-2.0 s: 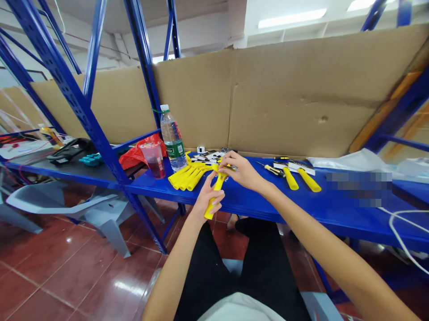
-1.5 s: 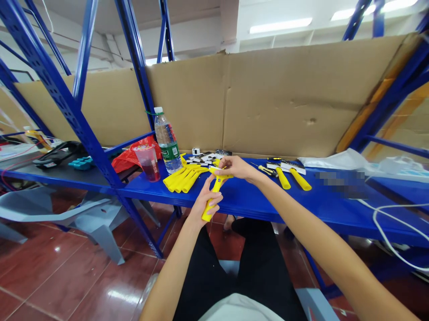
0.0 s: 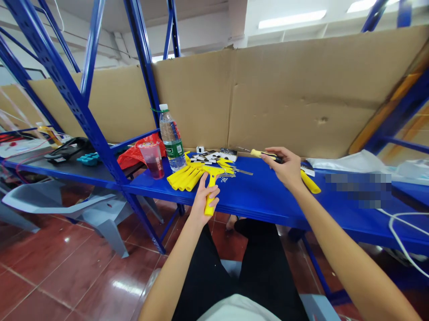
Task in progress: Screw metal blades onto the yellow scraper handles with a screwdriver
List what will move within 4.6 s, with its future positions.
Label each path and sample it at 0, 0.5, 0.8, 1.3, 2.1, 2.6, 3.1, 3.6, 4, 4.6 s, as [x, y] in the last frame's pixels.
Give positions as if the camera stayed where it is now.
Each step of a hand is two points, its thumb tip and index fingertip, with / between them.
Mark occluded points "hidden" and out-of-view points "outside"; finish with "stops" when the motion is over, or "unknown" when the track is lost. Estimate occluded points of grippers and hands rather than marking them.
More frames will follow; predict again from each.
yellow scraper: [212, 185] [219, 187] [218, 187] [218, 187] [239, 201] [238, 199] [232, 198] stops
black and yellow screwdriver: [261, 155] [254, 169] [253, 170] [253, 170] [287, 188] [273, 171] [250, 157] [240, 154] [237, 155] [235, 156]
left hand: [219, 187]/[208, 168] [230, 190]/[216, 168] [229, 190]/[214, 168] [229, 191]/[216, 168] [251, 208]/[244, 183] [245, 202]/[241, 181] [237, 197]/[233, 180] stops
right hand: [262, 155]/[265, 151] [255, 171]/[257, 168] [253, 172]/[254, 168] [254, 172]/[255, 168] [286, 191]/[302, 180] [261, 172]/[276, 165] [239, 157]/[246, 144] [232, 160]/[235, 146] [227, 162]/[232, 140] [228, 160]/[228, 142]

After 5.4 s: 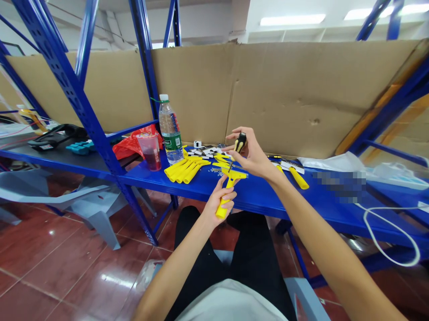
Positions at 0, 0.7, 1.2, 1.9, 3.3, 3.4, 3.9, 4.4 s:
yellow scraper: [228, 190] [228, 191] [225, 190] [222, 189] [213, 182] [213, 182] [204, 177] [208, 177]
black and yellow screwdriver: [238, 147] [232, 146] [227, 146] [232, 147] [233, 144] [233, 144] [242, 147] [246, 151]
left hand: [233, 189]/[228, 174] [232, 189]/[228, 174] [230, 188]/[226, 175] [226, 187]/[222, 174] [224, 184]/[213, 167] [224, 184]/[212, 167] [214, 177]/[199, 159] [216, 179]/[202, 157]
right hand: [228, 152]/[232, 134] [225, 150]/[222, 133] [222, 153]/[219, 131] [225, 153]/[229, 132] [223, 150]/[233, 128] [221, 151]/[234, 128] [237, 143]/[248, 133] [240, 147]/[252, 137]

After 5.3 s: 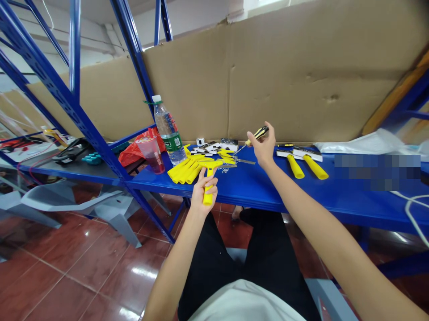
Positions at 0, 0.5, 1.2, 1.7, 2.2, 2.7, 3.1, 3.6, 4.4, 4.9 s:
yellow scraper: [209, 180] [215, 182] [215, 182] [215, 182] [215, 183] [215, 183] [217, 184] [223, 183] [228, 186] [227, 185]
black and yellow screwdriver: [254, 138] [247, 138] [244, 142] [243, 142] [244, 141] [244, 141] [241, 141] [262, 158] [276, 173] [273, 173]
left hand: [212, 178]/[206, 163] [217, 179]/[215, 166] [218, 179]/[215, 165] [218, 179]/[215, 165] [217, 179]/[214, 167] [218, 179]/[214, 166] [221, 180]/[213, 167] [234, 185]/[222, 164] [238, 190]/[229, 170] [237, 190]/[228, 170]
right hand: [248, 134]/[263, 123] [242, 135]/[254, 124] [238, 138]/[248, 125] [237, 140]/[247, 126] [236, 140]/[247, 125] [236, 140]/[248, 122] [232, 143]/[246, 119] [257, 166]/[274, 141] [271, 178]/[284, 161] [267, 179]/[283, 161]

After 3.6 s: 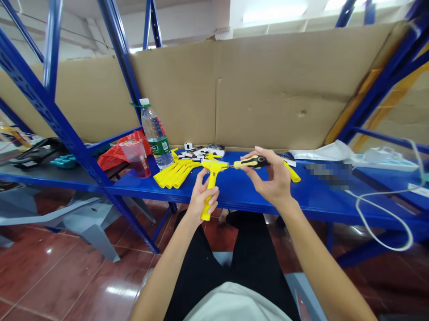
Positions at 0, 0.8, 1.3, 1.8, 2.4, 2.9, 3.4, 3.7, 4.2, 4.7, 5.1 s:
black and yellow screwdriver: [245, 163] [257, 176] [255, 177] [255, 180] [256, 178] stops
left hand: [220, 188]/[209, 169] [225, 193]/[216, 174] stops
right hand: [242, 170]/[255, 148] [253, 181]/[264, 166] [250, 183]/[263, 166] [251, 180]/[260, 172] [252, 179]/[263, 172] [253, 180]/[267, 167] [251, 179]/[263, 170] [252, 178]/[262, 169] [250, 181]/[259, 170] [250, 180]/[257, 173] [253, 178]/[259, 170]

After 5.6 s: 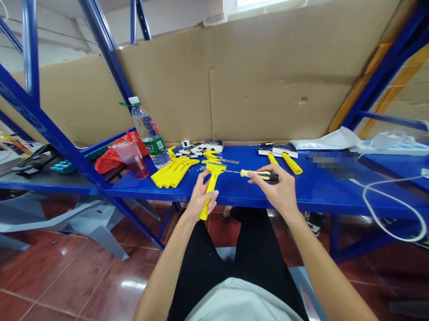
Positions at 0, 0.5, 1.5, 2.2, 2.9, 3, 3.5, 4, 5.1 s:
yellow scraper: [210, 188] [206, 187] [203, 186] [186, 180] [169, 178] [170, 176] [173, 173] [173, 170] [207, 130]
black and yellow screwdriver: [254, 175] [251, 175] [252, 177] [243, 178] [264, 170] [263, 170] hidden hidden hidden
black and white cardboard blade sleeve: hidden hidden hidden hidden hidden hidden [219, 146] [221, 130] [223, 144]
left hand: [221, 192]/[212, 171] [216, 190]/[207, 171] [212, 190]/[203, 173] [193, 186]/[180, 161] [175, 185]/[161, 155] [175, 181]/[161, 154] [176, 173]/[162, 153] [173, 170]/[172, 159] [202, 115]/[210, 114]
right hand: [248, 173]/[256, 174] [250, 178]/[255, 174] [247, 179]/[254, 178] [248, 171]/[243, 186] [267, 175]/[269, 169] [267, 174]/[269, 169] [216, 145]/[219, 139] [225, 139]/[224, 137] [228, 149]/[224, 148]

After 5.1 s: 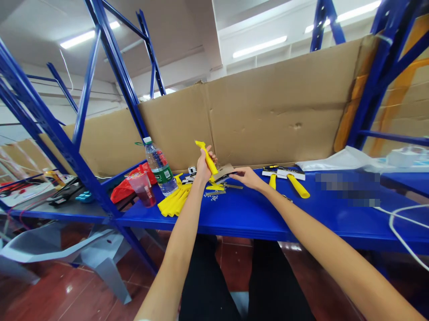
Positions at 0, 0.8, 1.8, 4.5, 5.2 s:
yellow scraper: [208, 159] [212, 165] [230, 161] [295, 181] [298, 183]
black and white cardboard blade sleeve: [225, 171] [229, 170] [234, 165] [265, 169] [287, 171]
yellow scraper handle: hidden hidden hidden [177, 196] [177, 162]
left hand: [203, 147]/[211, 145] [212, 158]/[214, 161] [222, 161]/[227, 161] [196, 181]/[192, 179] [179, 166]/[180, 162]
right hand: [229, 176]/[226, 175] [231, 169]/[237, 171] [229, 169]/[234, 173] [262, 170]/[275, 162] [249, 161]/[253, 157]

